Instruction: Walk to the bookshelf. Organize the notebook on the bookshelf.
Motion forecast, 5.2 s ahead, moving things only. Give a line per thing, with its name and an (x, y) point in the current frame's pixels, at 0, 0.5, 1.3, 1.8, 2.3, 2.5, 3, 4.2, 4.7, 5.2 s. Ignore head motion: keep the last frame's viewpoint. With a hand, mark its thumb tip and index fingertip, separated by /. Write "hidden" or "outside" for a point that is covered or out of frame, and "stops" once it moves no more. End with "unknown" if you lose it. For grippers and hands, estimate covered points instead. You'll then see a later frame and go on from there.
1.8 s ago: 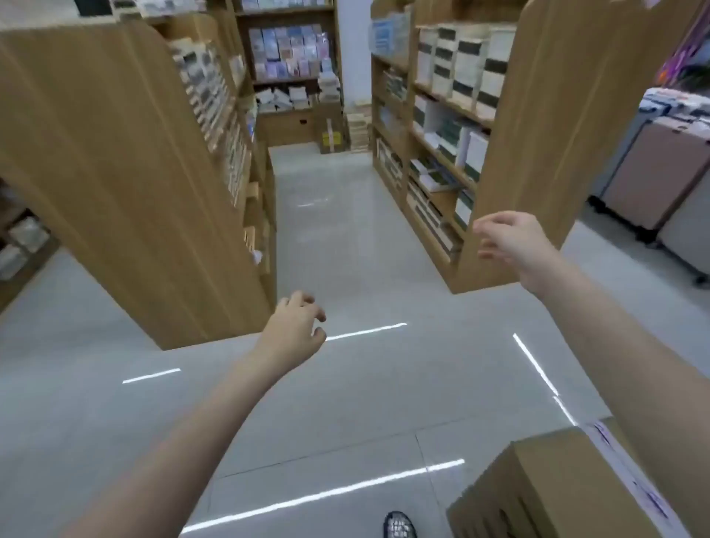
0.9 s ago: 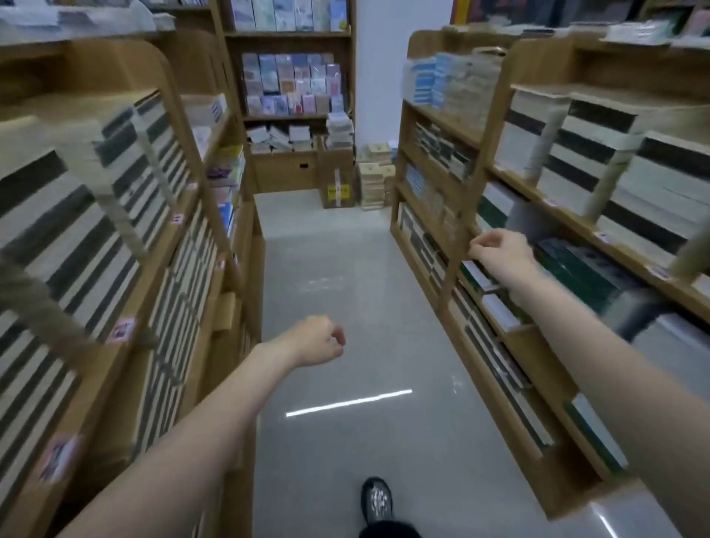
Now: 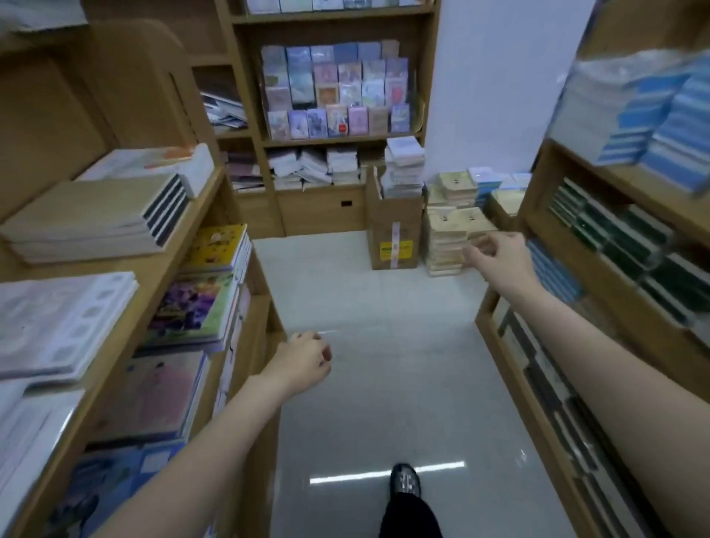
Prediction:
small lavender notebook: hidden hidden hidden (165, 118) (165, 118) (165, 118) (165, 118) (144, 127) (135, 134) (113, 126)
left hand: (326, 355)/(330, 350) (302, 200)/(302, 202) (235, 127)/(237, 130) (177, 117)/(178, 118) (142, 103)/(141, 104) (135, 104)/(135, 106) (128, 110)/(130, 112) (144, 129)/(143, 124) (144, 142)/(142, 134) (111, 125)/(111, 123)
right hand: (464, 246)/(466, 250) (344, 137)/(349, 141) (263, 104)/(266, 107) (204, 102)/(207, 103) (162, 98)/(164, 96) (161, 100)/(164, 99) (156, 106)/(160, 105) (142, 129)/(146, 128) (151, 132)/(149, 130) (136, 126)/(139, 125)

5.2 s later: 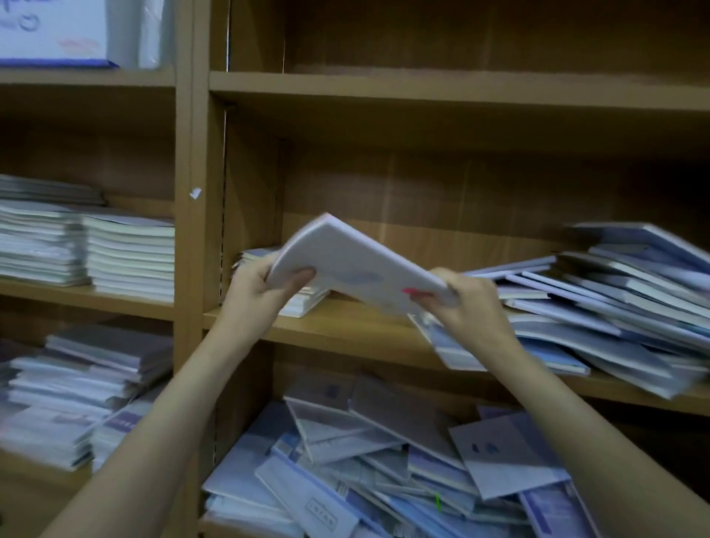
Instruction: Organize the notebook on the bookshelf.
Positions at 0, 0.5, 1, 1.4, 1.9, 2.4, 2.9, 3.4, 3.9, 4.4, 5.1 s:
small lavender notebook: (357, 264) (354, 328) (357, 311) (374, 311) stops
small grey notebook: (513, 266) (513, 266) (513, 266) (474, 274) (439, 271) (419, 283) (436, 238) (393, 304) (384, 233) (374, 288) (386, 290)
small pale blue illustrated notebook: (508, 274) (508, 274) (508, 274) (454, 282) (434, 279) (392, 293) (392, 289) (376, 339) (374, 243) (365, 313) (373, 308)
small pink patterned notebook: (516, 292) (516, 292) (516, 292) (516, 292) (516, 292) (516, 292) (516, 292) (516, 292) (516, 292) (516, 292) (484, 280)
left hand: (313, 266)/(321, 258) (328, 303)/(334, 298) (335, 328)/(334, 325) (384, 314)/(379, 306) (378, 294)/(379, 296) (360, 288)/(342, 266) (346, 280)/(341, 273) (349, 287)/(350, 300) (318, 257)/(323, 256) (349, 315)/(341, 288) (356, 303)/(356, 284)
right hand: (410, 292)/(414, 291) (350, 338)/(345, 300) (348, 338)/(359, 326) (466, 281)/(466, 263) (463, 263)/(454, 261) (466, 310)/(451, 280) (482, 249)/(481, 241) (395, 345)/(402, 328) (414, 245)/(400, 237) (373, 317)/(387, 291) (400, 306)/(410, 277)

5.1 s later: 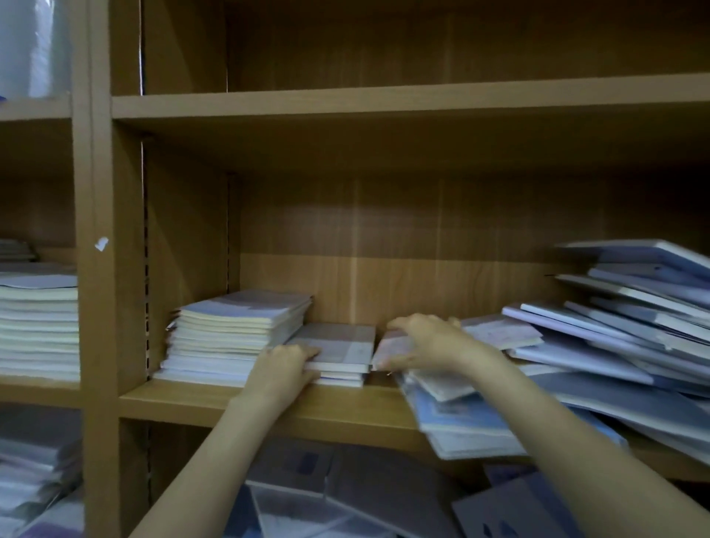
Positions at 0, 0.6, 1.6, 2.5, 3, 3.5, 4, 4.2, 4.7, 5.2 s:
small pink patterned notebook: (472, 336) (446, 313) (338, 341) (330, 350) stops
landscape painting cover notebook: (449, 384) (449, 384) (449, 384) (476, 381) stops
white notebook with blue band and butterflies: (510, 512) (510, 512) (510, 512) (510, 512) outside outside outside outside outside outside
left hand: (321, 361)/(322, 335) (376, 367)/(364, 299) (295, 366)/(292, 367) (431, 431)/(436, 401) outside/(433, 518) outside outside outside outside outside
right hand: (373, 365)/(385, 323) (512, 311)/(487, 299) (371, 358)/(370, 341) (492, 466)/(507, 426) outside outside outside outside outside outside/(591, 516)

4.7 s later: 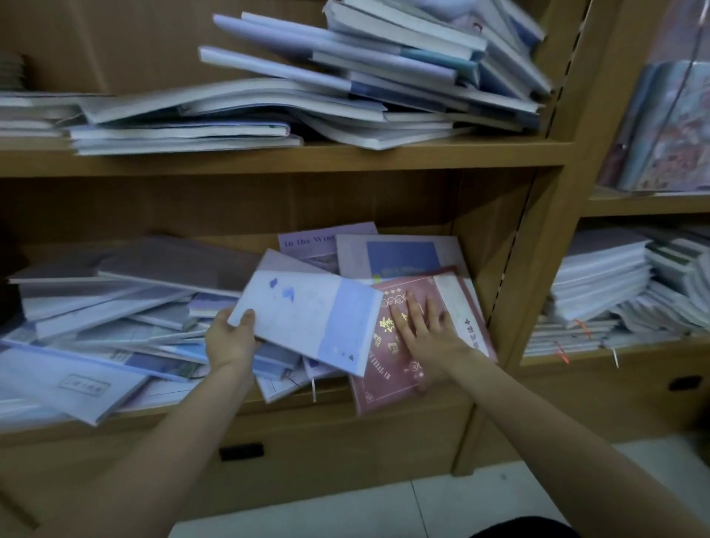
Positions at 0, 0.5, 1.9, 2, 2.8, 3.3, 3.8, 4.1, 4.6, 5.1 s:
white notebook with blue band and butterflies: (307, 312) (281, 284) (269, 286) (262, 293) (158, 328) (148, 341) (118, 340) (9, 303) outside outside
maroon notebook: (416, 338) (387, 246) (388, 257) (391, 260) (407, 287) (282, 259) (275, 259) stops
left hand: (250, 309)/(248, 307) (228, 297)/(216, 292) (212, 306)/(202, 304) (201, 314)/(192, 310) (48, 318)/(50, 314) (53, 328)/(52, 325) (17, 326)/(16, 326) outside outside (25, 96)/(28, 75)
right hand: (411, 385)/(398, 301) (355, 279)/(349, 251) (383, 311)/(385, 265) (396, 306)/(386, 272) (380, 324)/(377, 278) (287, 283)/(260, 266) (278, 294)/(284, 251) (142, 297)/(74, 227) outside/(8, 39) outside/(162, 7)

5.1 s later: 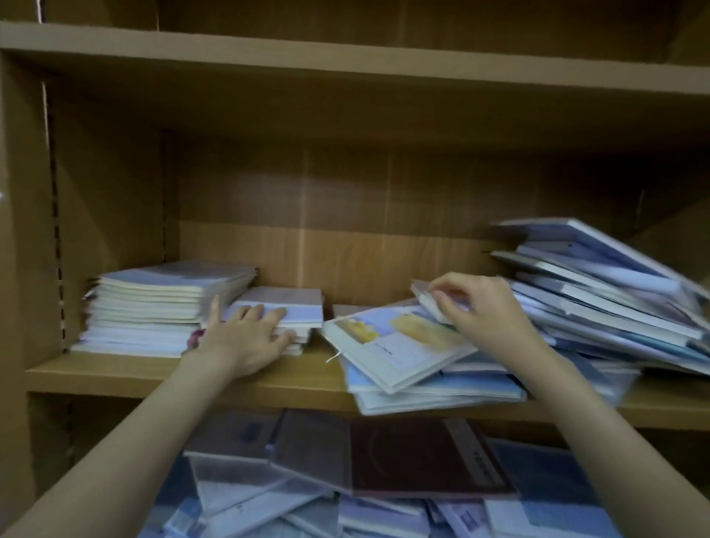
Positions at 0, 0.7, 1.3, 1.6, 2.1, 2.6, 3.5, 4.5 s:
landscape painting cover notebook: (399, 341) (399, 341) (399, 341) (399, 341) (430, 346) (419, 356) (447, 281) (454, 376)
large notebook with dark blue back: (593, 246) (589, 236) (537, 238) (546, 203) (414, 306) (412, 309) (393, 317) (393, 317)
left hand: (291, 327)/(285, 303) (461, 288)/(453, 285) (431, 266)/(449, 288) (456, 297)/(469, 302) (400, 364)/(403, 344) (375, 375)/(376, 310) (338, 260)/(359, 264) (362, 369)/(373, 363)
right hand: (433, 291)/(423, 289) (567, 228)/(558, 227) (607, 236)/(582, 226) (601, 202)/(596, 196) (467, 291)/(445, 293) (451, 378)/(447, 297) (500, 277)/(494, 268) (599, 443)/(511, 386)

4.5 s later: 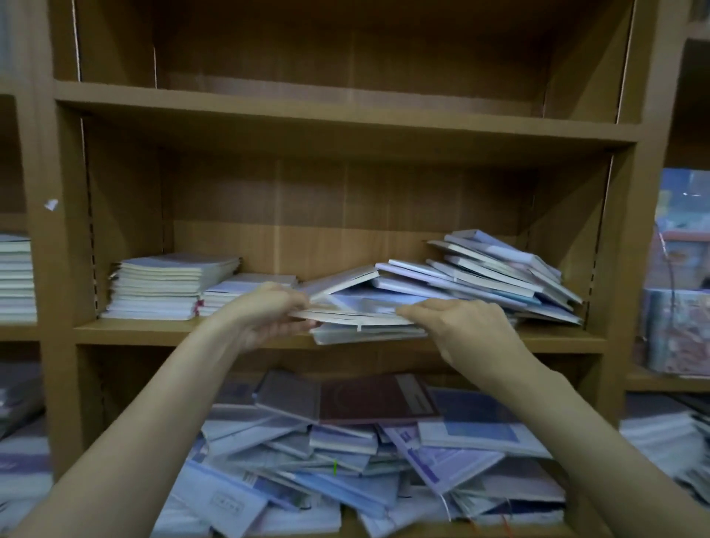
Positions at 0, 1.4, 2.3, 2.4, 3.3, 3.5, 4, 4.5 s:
landscape painting cover notebook: (366, 307) (489, 339) (328, 292) (325, 299) stops
maroon notebook: (375, 398) (375, 398) (375, 398) (375, 398) (375, 398) (375, 398) (403, 418) (421, 420)
large notebook with dark blue back: (336, 284) (332, 295) (327, 313) stops
large white notebook with lavender spine: (288, 395) (288, 395) (288, 395) (288, 395) (283, 385) (295, 444) (332, 464) (341, 454)
left hand: (312, 306)/(318, 303) (315, 316)/(325, 314) (267, 324)/(272, 313) (249, 368)/(258, 354) (223, 442)/(222, 411) (222, 443)/(227, 429) (297, 458)/(308, 447) (309, 444)/(320, 431)
right hand: (440, 336)/(392, 307) (525, 338)/(524, 241) (354, 293)/(360, 283) (370, 321)/(368, 319) (317, 394)/(303, 379) (350, 463)/(319, 444) (395, 446)/(421, 442) (464, 504)/(450, 428)

